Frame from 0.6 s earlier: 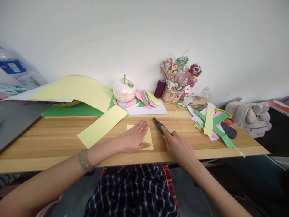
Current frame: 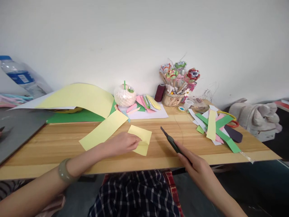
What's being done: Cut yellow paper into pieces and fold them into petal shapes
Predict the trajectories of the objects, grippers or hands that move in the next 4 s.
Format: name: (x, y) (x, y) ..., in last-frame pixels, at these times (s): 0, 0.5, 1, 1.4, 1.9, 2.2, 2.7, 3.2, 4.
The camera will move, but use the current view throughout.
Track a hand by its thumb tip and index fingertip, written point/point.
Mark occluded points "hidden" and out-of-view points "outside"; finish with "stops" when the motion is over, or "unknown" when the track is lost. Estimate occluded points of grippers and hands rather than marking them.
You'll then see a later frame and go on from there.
dark green craft knife: (175, 146) (176, 154) (170, 169) (164, 174) (186, 152) (181, 130) (186, 132) stops
yellow paper square: (139, 140) (137, 141) (137, 138) (131, 119) (136, 144) (134, 142) (139, 141) (139, 140) (175, 129)
yellow paper square: hidden hidden (143, 142) (143, 142) (143, 142) (143, 142) (143, 142) (143, 142) (126, 126)
left hand: (138, 142)/(133, 149) (138, 133)/(128, 139) (135, 140)/(130, 142) (125, 119)/(129, 118) (131, 162)/(135, 151) (129, 155)/(135, 152) (135, 151)/(138, 136) (134, 151)/(137, 129) (124, 144)/(124, 133)
right hand: (179, 154)/(174, 141) (180, 163)/(174, 148) (182, 181)/(169, 164) (178, 184)/(163, 170) (191, 161)/(185, 143) (184, 133)/(182, 127) (151, 154)/(146, 152) (152, 144)/(150, 148) (185, 135)/(185, 135)

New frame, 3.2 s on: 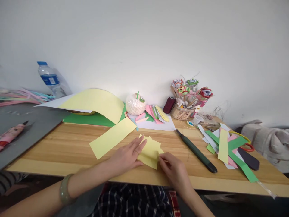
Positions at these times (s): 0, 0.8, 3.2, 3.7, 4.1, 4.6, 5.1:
yellow paper square: (147, 152) (186, 145) hidden hidden (160, 156) (162, 153) (162, 157)
yellow paper square: (161, 151) (134, 142) stops
left hand: (140, 162)/(147, 140) (132, 153)/(132, 141) unknown
right hand: (160, 158)/(157, 161) (196, 154)/(196, 153) unknown

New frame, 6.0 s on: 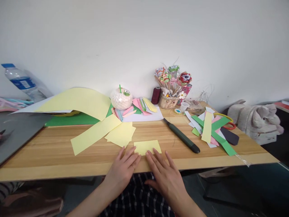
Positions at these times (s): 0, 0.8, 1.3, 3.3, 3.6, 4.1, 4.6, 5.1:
dark green craft knife: (182, 137) (182, 137) (179, 132) hidden (169, 176) (169, 172) (167, 159) (162, 147)
left hand: (136, 164)/(142, 157) (131, 152)/(142, 153) (143, 145)/(154, 145) (152, 147)/(153, 135) (151, 147)/(152, 135) unknown
right hand: (146, 177)/(147, 154) (174, 150)/(171, 137) (184, 137)/(182, 128) unknown

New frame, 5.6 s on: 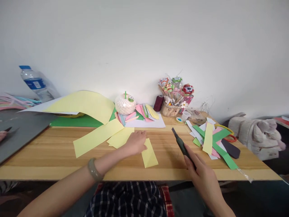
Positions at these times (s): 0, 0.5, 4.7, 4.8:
dark green craft knife: (183, 149) (192, 153) (189, 145) (189, 145)
yellow paper square: (149, 153) (157, 106) (154, 115) (154, 115)
yellow paper square: (120, 138) hidden (147, 162) (147, 162)
left hand: (146, 147)/(146, 134) (154, 109)/(155, 109) (134, 161)/(136, 162) (134, 160)/(137, 162)
right hand: (186, 157)/(185, 145) (194, 162)/(192, 149) (160, 167)/(155, 161) (160, 168)/(155, 161)

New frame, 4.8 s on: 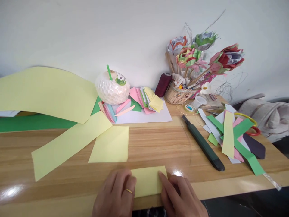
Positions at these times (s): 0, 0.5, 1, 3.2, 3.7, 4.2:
dark green craft knife: (204, 144) (204, 144) (204, 144) hidden hidden (179, 194)
yellow paper square: (148, 181) (150, 183) (149, 188) (145, 152) (146, 154) (146, 154)
left hand: (128, 182)/(133, 179) (136, 187)/(145, 177) (148, 211)/(156, 199) (144, 148)/(149, 136) (150, 157)/(149, 137) (151, 163)/(149, 137)
right hand: (167, 186)/(159, 173) outside/(146, 189) (175, 212)/(168, 193) unknown

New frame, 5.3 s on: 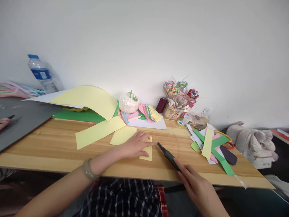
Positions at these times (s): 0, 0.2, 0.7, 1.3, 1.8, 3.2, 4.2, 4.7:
dark green craft knife: (172, 160) (174, 168) (174, 177) (165, 162) (165, 158) (183, 140) (187, 145) (187, 145)
yellow paper square: (146, 149) (146, 149) (146, 151) (146, 151) (146, 151) (164, 106) (155, 117) (155, 117)
yellow paper square: (123, 136) (123, 136) (123, 136) (123, 136) (123, 136) (123, 136) (118, 140) (118, 135)
left hand: (150, 158)/(154, 145) (147, 166)/(150, 149) (145, 153)/(145, 154) (147, 138)/(144, 147) (145, 154)/(142, 150) (157, 110)/(157, 110) (106, 148)/(118, 140) (110, 144)/(100, 147)
right hand: (181, 173)/(174, 158) (185, 183)/(176, 166) (188, 196)/(177, 177) (171, 172)/(165, 159) (170, 168)/(165, 156) (186, 147)/(184, 139) (158, 150)/(154, 142) (151, 155)/(145, 150)

